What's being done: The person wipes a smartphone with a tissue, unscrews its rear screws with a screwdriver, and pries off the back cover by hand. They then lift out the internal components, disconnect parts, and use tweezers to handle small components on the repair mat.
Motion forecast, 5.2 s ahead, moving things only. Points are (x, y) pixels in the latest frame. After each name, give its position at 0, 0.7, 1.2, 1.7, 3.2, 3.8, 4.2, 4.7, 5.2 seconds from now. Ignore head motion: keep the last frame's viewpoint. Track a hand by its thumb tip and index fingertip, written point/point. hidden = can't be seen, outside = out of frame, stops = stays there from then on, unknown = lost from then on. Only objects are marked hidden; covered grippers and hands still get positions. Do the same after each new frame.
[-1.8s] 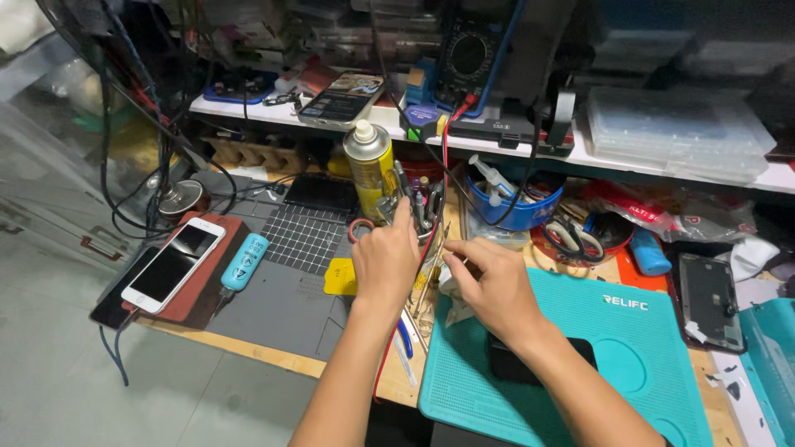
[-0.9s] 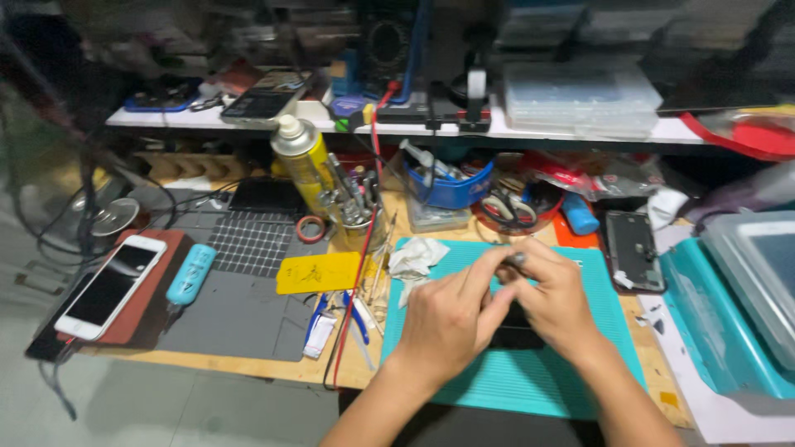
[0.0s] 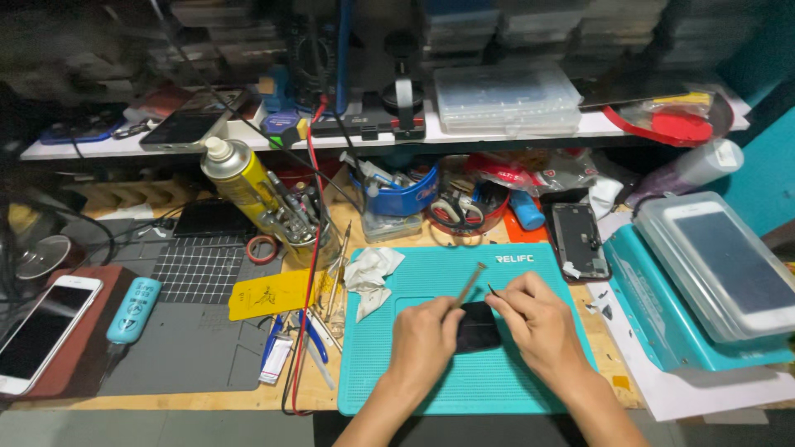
dark green smartphone: (470, 328) (470, 328) (470, 328) (457, 337) (467, 308) (437, 309) (435, 326) (434, 334) (421, 316)
bronze precision screwdriver: (467, 288) (346, 281) (377, 264) (501, 284) (524, 304) (537, 288) (507, 291) (505, 292) (507, 276)
left hand: (460, 309)/(456, 305) (351, 298)/(351, 300) (374, 285)/(374, 273) (455, 366)/(453, 319) (468, 351)/(462, 311) (449, 313)/(441, 301) (452, 330)/(454, 316) (450, 334)/(448, 321) (437, 318)/(430, 304)
right hand: (494, 302)/(495, 295) (378, 245)/(363, 232) (388, 245)/(378, 232) (503, 278)/(494, 255) (495, 286)/(492, 283) (514, 298)/(510, 284) (495, 312)/(519, 249) (496, 312)/(535, 238) (505, 288)/(535, 229)

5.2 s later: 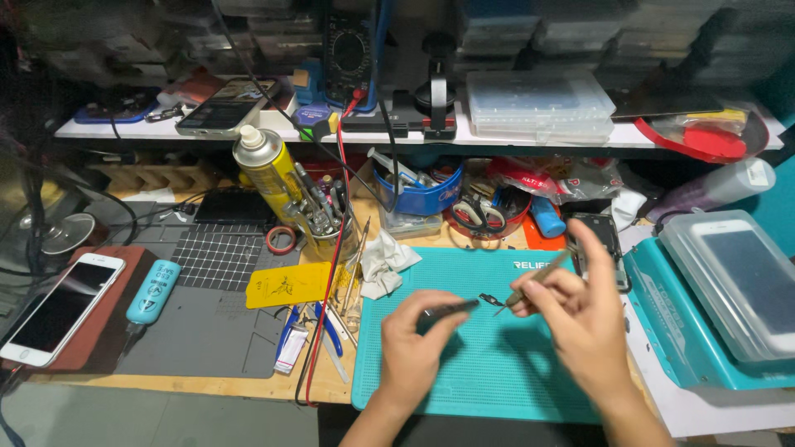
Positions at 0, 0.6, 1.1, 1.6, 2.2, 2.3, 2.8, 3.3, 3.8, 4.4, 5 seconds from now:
dark green smartphone: (447, 313) (458, 308) (462, 310) (464, 306) (473, 306) (473, 305) (476, 316) (478, 318) (471, 335) (472, 333) (475, 326)
bronze precision screwdriver: (539, 277) (520, 267) (515, 270) (498, 268) (505, 268) (505, 266) (520, 269) (531, 282) (505, 293) (486, 277) (501, 271)
left hand: (463, 316)/(457, 300) (472, 313)/(466, 301) (477, 316)/(472, 304) (485, 310)/(465, 293) (491, 313)/(446, 244) (492, 316)/(450, 240) (487, 326)/(500, 274) (489, 325)/(496, 307) (483, 331)/(493, 315) (478, 321)/(482, 305) (484, 316)/(485, 300)
right hand: (536, 290)/(571, 231) (512, 284)/(548, 219) (507, 288)/(534, 226) (494, 294)/(501, 228) (492, 276)/(514, 221) (495, 275)/(513, 220) (500, 280)/(525, 229) (509, 298)/(535, 235) (503, 303)/(522, 248) (478, 298)/(496, 258) (495, 293)/(511, 228)

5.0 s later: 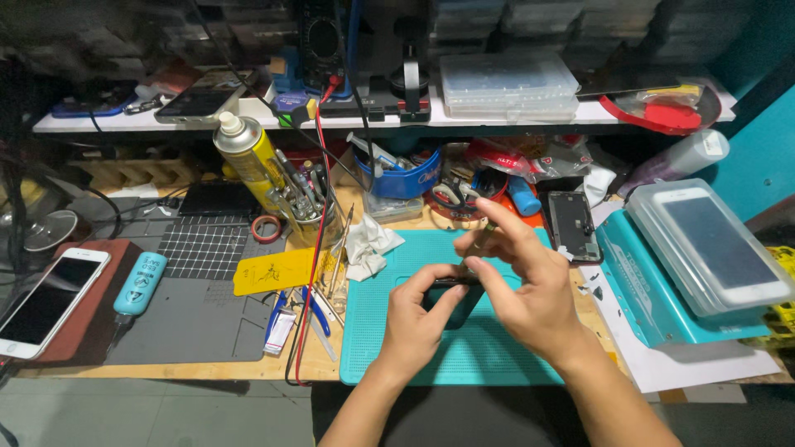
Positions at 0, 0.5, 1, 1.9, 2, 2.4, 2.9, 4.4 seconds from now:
dark green smartphone: (453, 298) (454, 299) (447, 300) (461, 292) (464, 292) (464, 283) (465, 287) (447, 299)
bronze precision screwdriver: (473, 241) (477, 238) (468, 243) (486, 228) (491, 229) (489, 228) (484, 232) (494, 267)
left hand: (463, 290)/(463, 275) (459, 289)/(457, 278) (456, 285)/(453, 274) (470, 276)/(467, 267) (473, 276)/(470, 265) (471, 273)/(465, 262) (492, 295)/(459, 259) (459, 302)/(461, 286)
right hand: (469, 263)/(480, 200) (460, 256)/(475, 194) (455, 262)/(470, 201) (473, 248)/(487, 186) (477, 241)/(497, 182) (477, 243)/(489, 181) (467, 248)/(489, 188) (483, 286)/(504, 230)

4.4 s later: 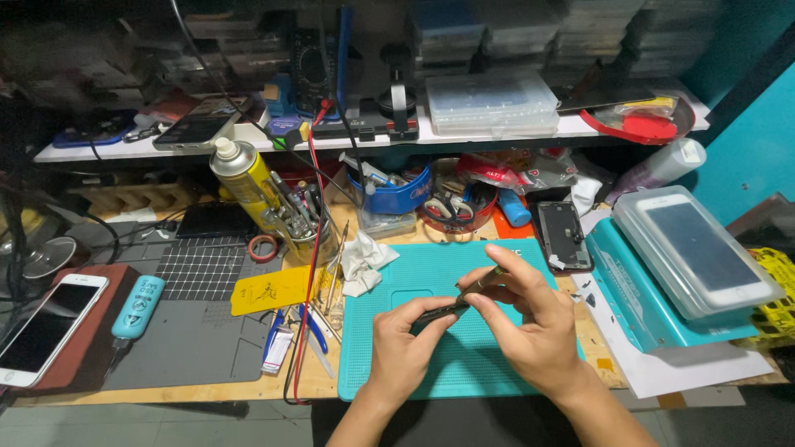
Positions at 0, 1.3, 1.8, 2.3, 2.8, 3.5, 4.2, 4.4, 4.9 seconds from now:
dark green smartphone: (440, 315) (453, 286) (462, 282) (457, 285) (449, 290) (405, 282) (402, 286) (440, 288) (461, 277)
bronze precision screwdriver: (482, 282) (493, 227) (509, 225) (503, 225) (492, 227) (432, 225) (438, 263) hidden hidden
left hand: (451, 317)/(452, 301) (469, 278)/(463, 267) (474, 274)/(467, 262) (471, 274)/(463, 264) (457, 284)/(453, 265) (410, 277)/(404, 260) (394, 256)/(389, 245) (431, 253)/(426, 243) (461, 278)/(458, 263)
right hand: (472, 301)/(488, 245) (478, 237)/(504, 185) (490, 234)/(519, 176) (491, 236)/(514, 175) (472, 243)/(504, 183) (432, 229)/(452, 176) (442, 278)/(440, 253) (459, 264)/(452, 258) (470, 302)/(464, 282)

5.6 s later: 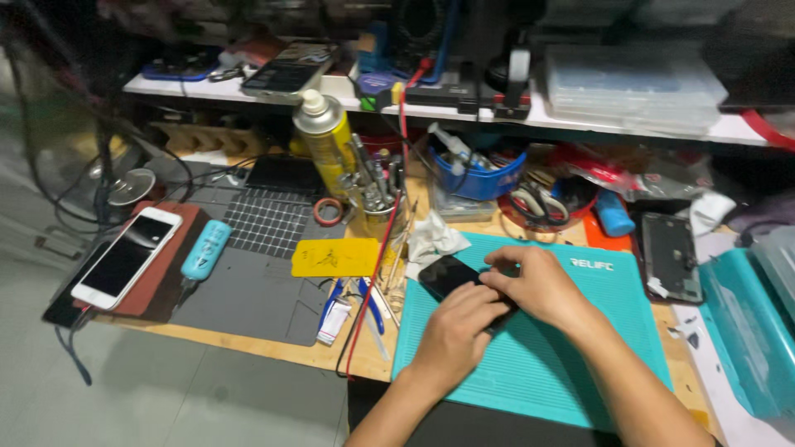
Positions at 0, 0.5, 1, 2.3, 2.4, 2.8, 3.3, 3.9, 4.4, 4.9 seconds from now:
dark green smartphone: (462, 289) (464, 307) (464, 307) (464, 307) (464, 307) (464, 307) (464, 307) (464, 307) (460, 305) (471, 290)
left hand: (486, 330)/(503, 306) (408, 278)/(407, 273) (403, 247)/(398, 250) (408, 255)/(395, 243) (404, 255)/(393, 247) (400, 255)/(390, 245) (403, 259)/(390, 248) (443, 243)/(437, 239) (443, 352)/(494, 309) (483, 325)/(503, 277)
right hand: (484, 276)/(488, 265) (416, 259)/(398, 245) (428, 259)/(414, 239) (425, 260)/(413, 245) (429, 262)/(412, 245) (436, 261)/(413, 241) (436, 264)/(413, 243) (450, 245)/(448, 235) (538, 282)/(535, 274) (553, 280)/(565, 282)

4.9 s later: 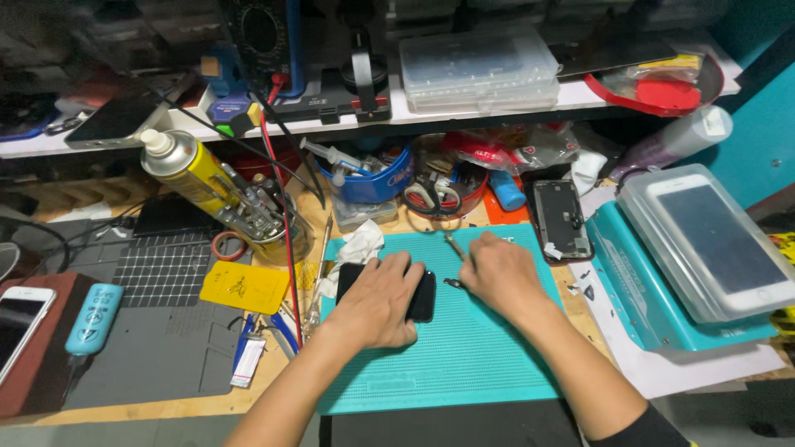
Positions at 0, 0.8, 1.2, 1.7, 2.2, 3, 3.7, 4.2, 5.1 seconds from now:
dark green smartphone: (386, 292) (431, 290) (407, 287) (405, 287) (406, 284) (406, 283) (413, 280) (412, 280) (427, 282)
small metal pry blade: hidden (492, 272) (438, 280) (429, 278) (427, 275) (428, 274) (435, 266) (432, 268) (448, 277)
left hand: (406, 322)/(415, 272) (443, 272)/(425, 258) (423, 286)/(417, 274) (418, 284)/(412, 274) (418, 280)/(412, 271) (418, 281)/(412, 272) (423, 272)/(417, 265) (421, 272)/(413, 264) (437, 280)/(433, 273)
right hand: (467, 262)/(479, 261) (488, 282)/(489, 273) (447, 287)/(447, 279) (433, 286)/(437, 280) (431, 283)/(432, 276) (435, 282)/(433, 274) (444, 271)/(442, 264) (438, 275)/(439, 264) (464, 281)/(463, 265)

